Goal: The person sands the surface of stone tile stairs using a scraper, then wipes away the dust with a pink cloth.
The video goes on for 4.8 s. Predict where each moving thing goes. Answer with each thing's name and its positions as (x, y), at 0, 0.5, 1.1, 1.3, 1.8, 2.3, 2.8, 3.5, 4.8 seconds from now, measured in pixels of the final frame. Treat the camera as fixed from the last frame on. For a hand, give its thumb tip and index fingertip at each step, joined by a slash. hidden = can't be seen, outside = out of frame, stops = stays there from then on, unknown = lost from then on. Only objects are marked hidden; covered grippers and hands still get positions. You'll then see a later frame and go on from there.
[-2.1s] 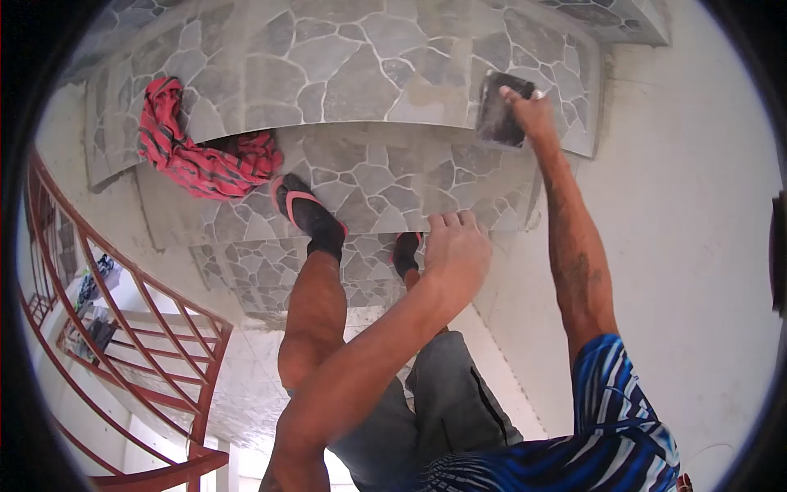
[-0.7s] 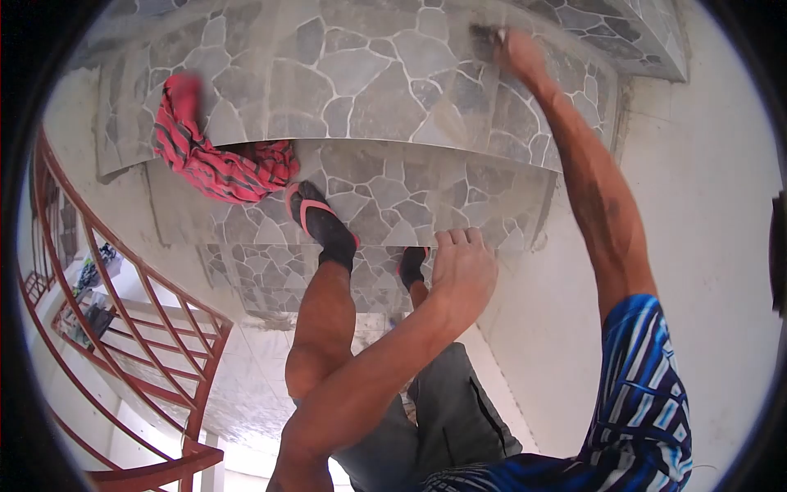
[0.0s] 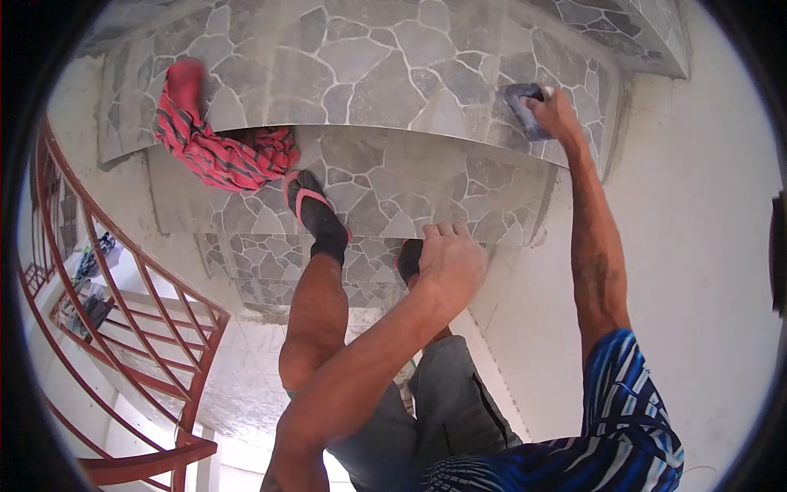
dark metal scraper: (528, 111) (483, 93) (479, 125) (480, 113) (489, 108) (528, 4) outside outside (459, 7)
left hand: (461, 260)/(459, 248) (460, 264)/(458, 253) (460, 268)/(458, 256) (459, 268)/(456, 256) (460, 272)/(458, 261) (462, 263)/(457, 252) (450, 248)/(444, 236) (456, 255)/(451, 247) (434, 266)/(430, 256)
right hand: (522, 98)/(522, 91) (491, 106)/(488, 94) (492, 127)/(483, 115) (491, 117)/(482, 104) (496, 123)/(493, 107) (527, 9)/(529, 2) outside (478, 1)/outside (460, 6)/outside

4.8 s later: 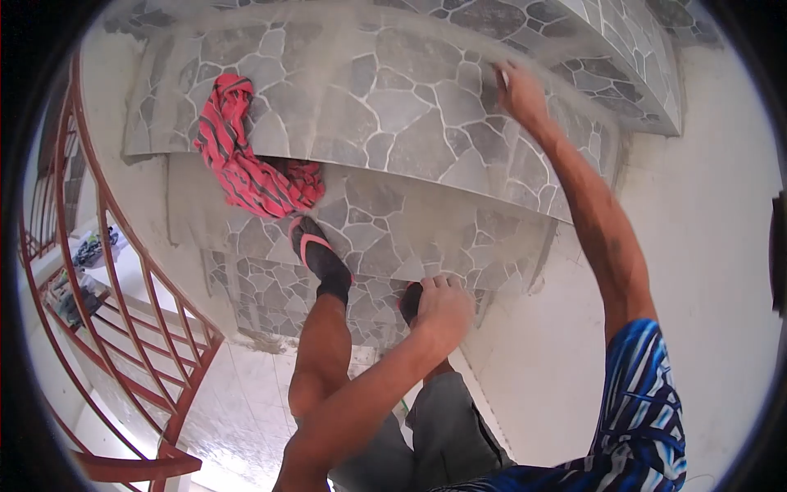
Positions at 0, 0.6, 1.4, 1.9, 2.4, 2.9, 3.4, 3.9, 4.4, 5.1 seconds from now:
dark metal scraper: (497, 76) (423, 152) (371, 98) (393, 154) (367, 19) (317, 63) (275, 141) (302, 96) (357, 95) (348, 101)
pink striped cloth: (248, 170) (248, 170) (228, 183) (136, 314) (92, 273) (103, 236) (102, 226) stops
left hand: (455, 307)/(452, 298) (369, 230)/(363, 218) (192, 197)/(176, 187) (92, 335)/(75, 323) (60, 292)/(52, 274) (73, 234)/(67, 217) (69, 211)/(66, 194) (71, 212)/(66, 200) stops
right hand: (498, 76)/(493, 64) (439, 165)/(427, 144) (384, 104)/(379, 92) (394, 150)/(386, 138) (380, 26)/(373, 11) (331, 67)/(330, 57) (284, 155)/(271, 128) (315, 101)/(319, 89) (358, 92)/(373, 84) (349, 85)/(362, 72)

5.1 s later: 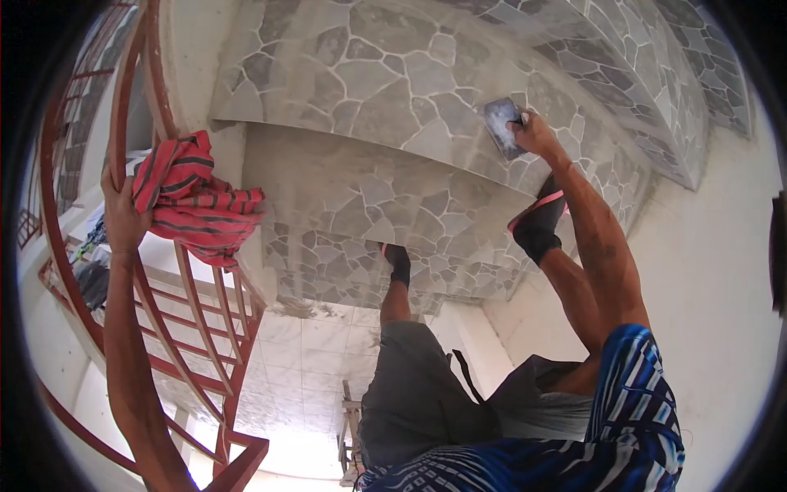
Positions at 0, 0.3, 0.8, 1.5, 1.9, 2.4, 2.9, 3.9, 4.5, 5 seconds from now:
dark metal scraper: (504, 128) (509, 118) (543, 99) (534, 74) (525, 58) (501, 32) (474, 44) (424, 24) (381, 6) outside
pink striped cloth: (195, 199) (197, 199) (192, 197) (186, 193) (186, 191) (190, 191) (192, 190) (184, 193) (178, 191) (176, 190)
right hand: (512, 118)/(516, 106) (511, 117)/(514, 105) (540, 95)/(548, 95) (527, 70)/(533, 74) (512, 68)/(522, 65) (508, 46)/(505, 35) (489, 49)/(483, 34) (439, 25)/(430, 12) (398, 11)/outside outside

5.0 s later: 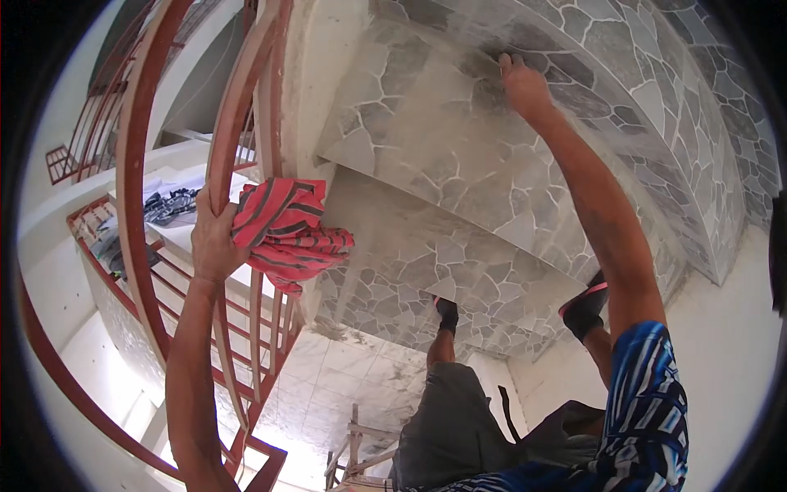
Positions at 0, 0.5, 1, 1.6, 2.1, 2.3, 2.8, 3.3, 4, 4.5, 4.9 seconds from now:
dark metal scraper: (498, 61) (451, 71) (419, 39) (390, 31) (381, 50) (356, 102) (426, 47) (380, 190) (399, 182) (499, 82) (412, 220)
right hand: (508, 80)/(506, 67) (465, 71)/(460, 57) (429, 42)/(430, 32) (400, 34)/(397, 25) (389, 49)/(388, 41) (366, 103)/(365, 94) (438, 57)/(437, 44) (393, 200)/(387, 181) (412, 192)/(405, 173) (507, 98)/(505, 80) (432, 232)/(422, 209)

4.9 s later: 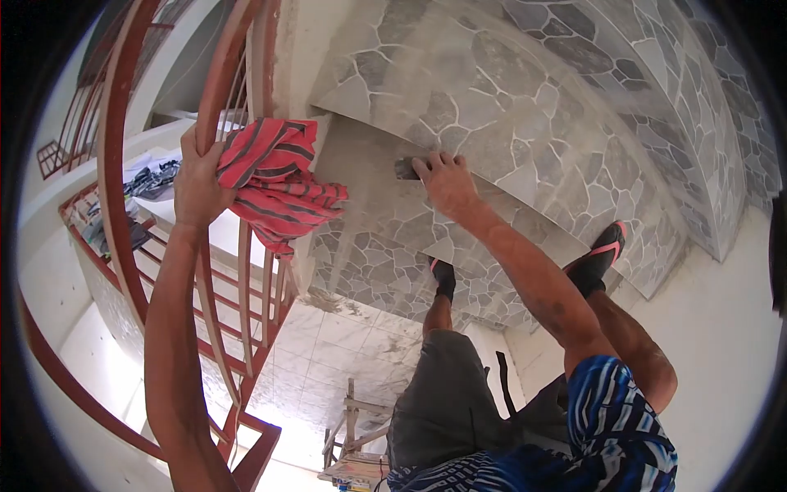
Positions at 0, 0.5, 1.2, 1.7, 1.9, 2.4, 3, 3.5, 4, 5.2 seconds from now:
dark metal scraper: (409, 169) (530, 83) (578, 106) (442, 220) (473, 229) (663, 268) (724, 246) (697, 314) (611, 338) (649, 306)
pink striped cloth: (278, 182) (281, 182) (287, 184) (290, 187) (291, 191) (338, 212) (585, 228) (682, 270) (688, 328) (684, 291)
left hand: (232, 167)/(228, 134) (232, 167)/(225, 141) (237, 162)/(226, 142) (238, 160)/(225, 143) (236, 160)/(228, 138) (283, 215)/(269, 189) (573, 215)/(561, 174) (705, 259)/(721, 232) (711, 315)/(714, 301) (702, 270)/(701, 262)
right hand: (430, 181)/(420, 157) (543, 98)/(545, 85) (572, 130)/(582, 106) (456, 239)/(452, 219) (483, 254)/(481, 229) (660, 283)/(657, 264) (723, 256)/(719, 249) (704, 321)/(694, 311) (617, 350)/(602, 343) (652, 315)/(644, 309)

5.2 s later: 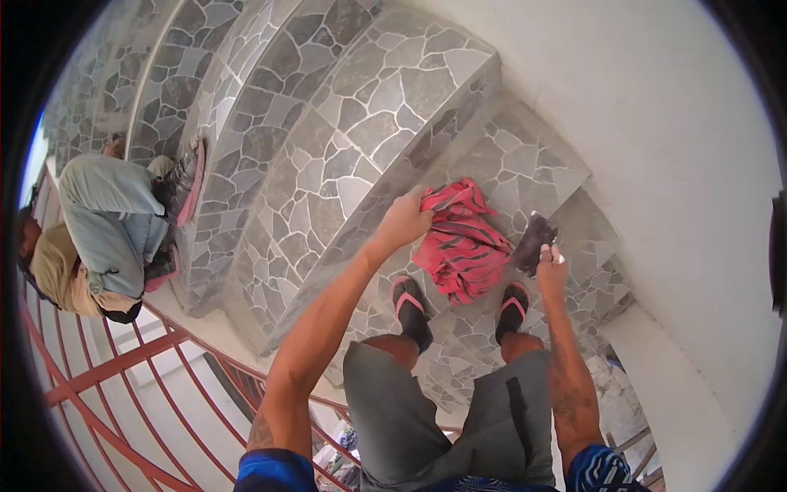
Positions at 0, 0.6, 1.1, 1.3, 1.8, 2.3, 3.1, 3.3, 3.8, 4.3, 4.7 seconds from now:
dark metal scraper: (534, 244) (469, 118) (393, 57) (370, 64) (339, 53) (335, 56) (319, 79) (321, 81) (327, 78) (435, 111) (419, 140)
pink striped cloth: (462, 241) (430, 206) (403, 200) (399, 202) (387, 208) (384, 208) (374, 199) (373, 200) (393, 195) (366, 171) (254, 130)
left hand: (428, 209)/(427, 199) (411, 143)/(418, 130) (406, 143)/(410, 136) (408, 142)/(411, 134) (407, 143)/(407, 133) (407, 139)/(407, 128) (406, 137)/(403, 120) (404, 135)/(402, 121) (411, 143)/(412, 129) (352, 133)/(360, 124) (195, 140)/(176, 123)
right hand: (546, 244)/(546, 245) (476, 127)/(490, 118) (391, 48)/(405, 46) (368, 51)/(373, 55) (333, 40)/(337, 41) (329, 54)/(331, 53) (322, 72)/(325, 79) (323, 75)/(325, 84) (326, 72)/(341, 82) (431, 104)/(447, 115) (407, 157)/(427, 148)

